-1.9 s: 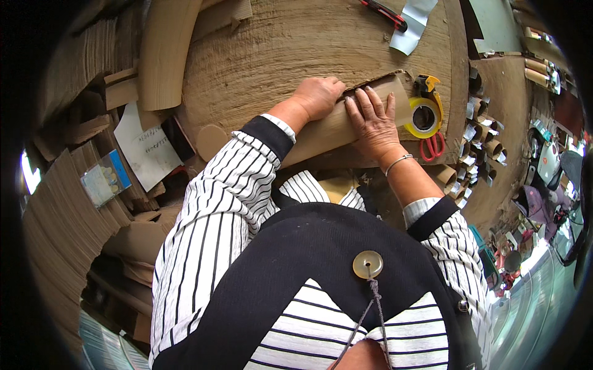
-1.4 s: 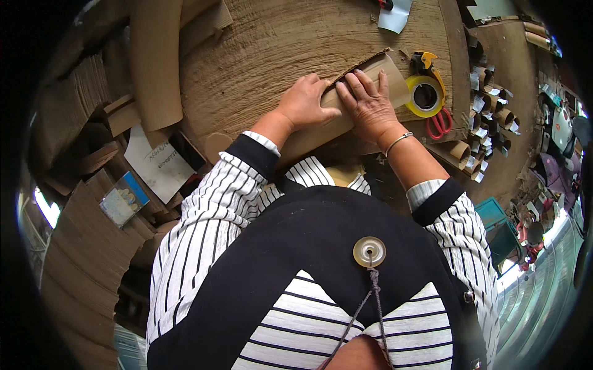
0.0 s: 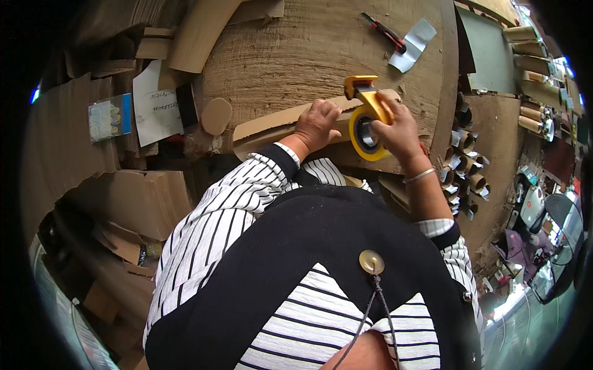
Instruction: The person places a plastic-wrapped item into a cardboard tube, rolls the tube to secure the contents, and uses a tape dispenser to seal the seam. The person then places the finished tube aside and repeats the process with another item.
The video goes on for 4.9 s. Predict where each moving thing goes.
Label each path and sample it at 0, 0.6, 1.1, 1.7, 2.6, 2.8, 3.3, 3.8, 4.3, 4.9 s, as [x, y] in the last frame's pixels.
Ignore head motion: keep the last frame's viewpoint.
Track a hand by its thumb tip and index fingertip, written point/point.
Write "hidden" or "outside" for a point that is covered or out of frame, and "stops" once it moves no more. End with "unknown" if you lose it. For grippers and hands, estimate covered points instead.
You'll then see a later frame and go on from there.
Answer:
rolled cardboard tube: [313, 124] [315, 123] [319, 124] [322, 121] [326, 120] [324, 118] [317, 89] [310, 80] [310, 64] [297, 42]
yellow tape dispenser: [370, 120] [362, 116] [373, 115] [364, 158] [359, 185] [351, 161] [342, 113] [349, 139] [339, 106] [334, 84]
left hand: [337, 136]/[340, 113] [343, 135]/[348, 108] [347, 135]/[350, 111] [341, 134]/[346, 102] [334, 126]/[341, 89] [331, 119]/[339, 85] [321, 78]/[328, 63] [324, 96]/[328, 51] [317, 60]/[322, 39] [310, 52]/[312, 14]
right hand: [378, 125]/[383, 94] [351, 102]/[363, 88] [353, 100]/[360, 98] [364, 173]/[371, 143] [361, 208]/[370, 182] [352, 182]/[359, 156] [340, 139]/[353, 106] [349, 168]/[364, 136] [339, 125]/[347, 96] [336, 110]/[348, 75]

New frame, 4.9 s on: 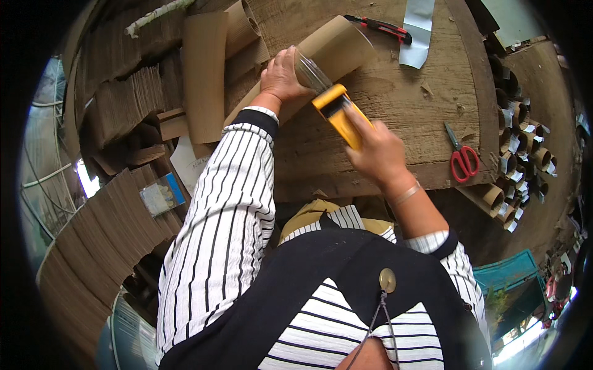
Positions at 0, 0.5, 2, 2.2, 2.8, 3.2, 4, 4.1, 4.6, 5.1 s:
rolled cardboard tube: [292, 81] [286, 73] [300, 106] [280, 106] [275, 99] [272, 92] [341, 146] [345, 151] [361, 156] [363, 153]
yellow tape dispenser: [343, 116] [335, 95] [353, 105] [314, 90] [345, 104] [307, 85] [433, 130] [432, 131] [439, 122] [439, 122]
left hand: [310, 85]/[291, 46] [298, 74]/[293, 40] [307, 110]/[283, 76] [272, 97]/[260, 76] [288, 98]/[253, 68] [277, 89]/[263, 62] [348, 150]/[322, 106] [360, 138]/[331, 90] [380, 136]/[362, 87] [375, 115]/[370, 93]
right hand: [349, 148]/[346, 108] [340, 109]/[337, 82] [373, 124]/[351, 100] [338, 109]/[313, 87] [368, 124]/[345, 96] [325, 94]/[314, 83] [438, 129]/[443, 112] [437, 130]/[441, 111] [400, 115]/[400, 82] [374, 116]/[380, 99]

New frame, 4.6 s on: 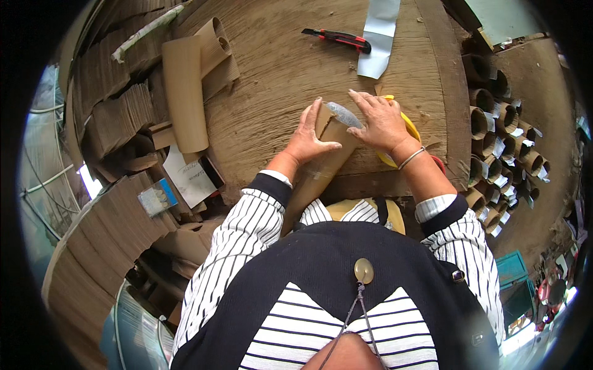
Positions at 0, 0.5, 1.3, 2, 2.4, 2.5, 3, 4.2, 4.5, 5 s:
rolled cardboard tube: [317, 166] [314, 166] [315, 162] [315, 171] [311, 172] [305, 172] [292, 171] [315, 169] [314, 174] [312, 179]
yellow tape dispenser: [393, 134] [393, 134] [393, 134] [395, 133] [402, 145] [402, 152] [354, 173] [373, 157] [372, 159] [396, 199]
left hand: [338, 146]/[320, 100] [328, 129]/[325, 107] [331, 124]/[336, 107] [348, 150]/[338, 111] [349, 146]/[346, 113] [347, 151]/[346, 121] [332, 131]/[340, 139] [348, 148]/[353, 107] [354, 148]/[357, 113] [351, 153]/[357, 129]
right hand: [356, 126]/[355, 94] [325, 130]/[333, 113] [336, 132]/[338, 126] [402, 133]/[407, 111] [413, 148]/[411, 118] [412, 167]/[414, 123] [372, 196]/[358, 162] [381, 182]/[377, 153] [383, 187]/[378, 154] [405, 227]/[404, 197]

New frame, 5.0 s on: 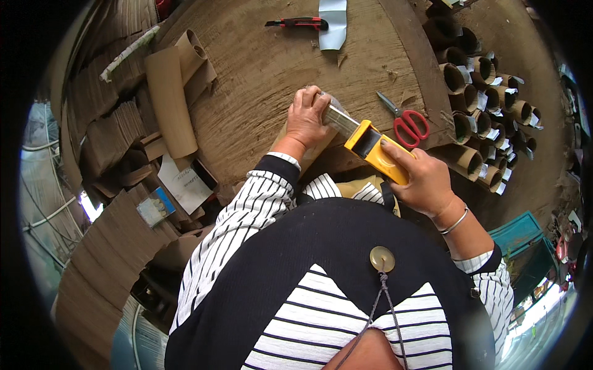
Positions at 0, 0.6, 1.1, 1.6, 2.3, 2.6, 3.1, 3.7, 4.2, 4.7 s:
rolled cardboard tube: [296, 155] [289, 146] [269, 134] [265, 131] [270, 150] [268, 142] [270, 131] [242, 122] [243, 118] [236, 96]
yellow tape dispenser: [378, 153] [355, 131] [309, 104] [323, 110] [321, 133] [350, 143] [326, 114] [275, 85] [329, 112] [283, 73]
left hand: [331, 125]/[330, 100] [311, 116]/[310, 86] [294, 106]/[283, 66] [310, 109]/[279, 75] [322, 102]/[298, 74] [316, 109]/[292, 76] [292, 98]/[283, 72] [280, 93]/[255, 66] [280, 96]/[255, 63] [248, 70]/[244, 45]
right hand: [395, 180]/[384, 145] [366, 154]/[357, 126] [325, 129]/[313, 99] [340, 133]/[324, 103] [341, 153]/[328, 114] [370, 170]/[354, 134] [344, 135]/[327, 110] [295, 108]/[281, 80] [347, 136]/[331, 108] [296, 94]/[283, 69]

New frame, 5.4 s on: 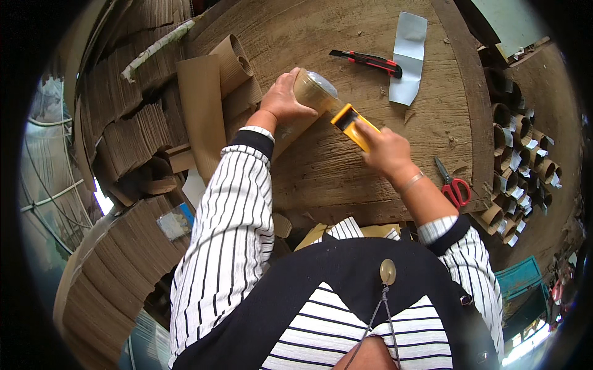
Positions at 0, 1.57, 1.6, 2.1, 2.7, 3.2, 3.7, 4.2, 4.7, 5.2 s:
rolled cardboard tube: [278, 128] [296, 163] [296, 160] [275, 149] [272, 159] [271, 159] [270, 144] [276, 131] [264, 137] [277, 140]
yellow tape dispenser: [356, 128] [379, 175] [375, 172] [333, 137] [317, 154] [354, 188] [351, 169] [327, 129] [388, 173] [406, 169]
left hand: [313, 112]/[296, 68] [328, 142]/[317, 99] [325, 139]/[316, 97] [298, 125]/[293, 87] [325, 125]/[305, 101] [329, 133]/[308, 100] [315, 128]/[295, 88] [303, 111]/[297, 82] [330, 116]/[325, 83] [229, 169]/[216, 166]
right hand: [366, 149]/[356, 123] [390, 200]/[383, 174] [385, 195]/[378, 169] [345, 162]/[335, 135] [342, 182]/[330, 144] [363, 214]/[359, 182] [362, 193]/[353, 165] [339, 145]/[335, 126] [390, 171]/[403, 146] [412, 146]/[424, 128]

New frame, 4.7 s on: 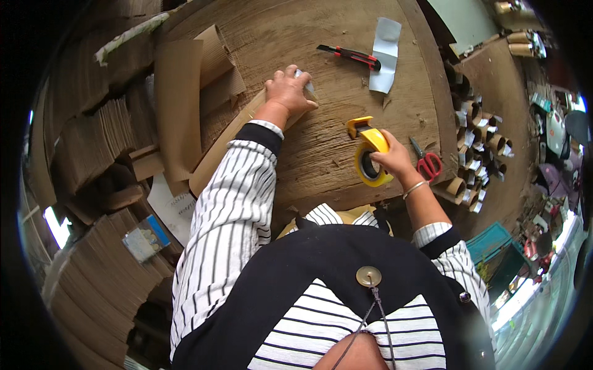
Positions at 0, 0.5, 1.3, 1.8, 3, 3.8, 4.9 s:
rolled cardboard tube: [246, 128] [256, 132] [257, 136] [248, 165] [359, 191] [375, 164] [365, 182]
yellow tape dispenser: [372, 154] [384, 150] [381, 152] [381, 152] [381, 152] [409, 144] [428, 160]
left hand: [314, 105]/[309, 75] [202, 167]/[186, 166] [208, 186]/[208, 179] [229, 223]/[214, 204] [334, 232]/[348, 217] [381, 240]/[393, 185] [236, 144]/[223, 124]
right hand: [373, 152]/[379, 131] [386, 131]/[395, 115] [313, 80]/[322, 68] [281, 116]/[278, 82] [408, 158]/[402, 137] [417, 149]/[408, 118] [433, 178]/[428, 126]

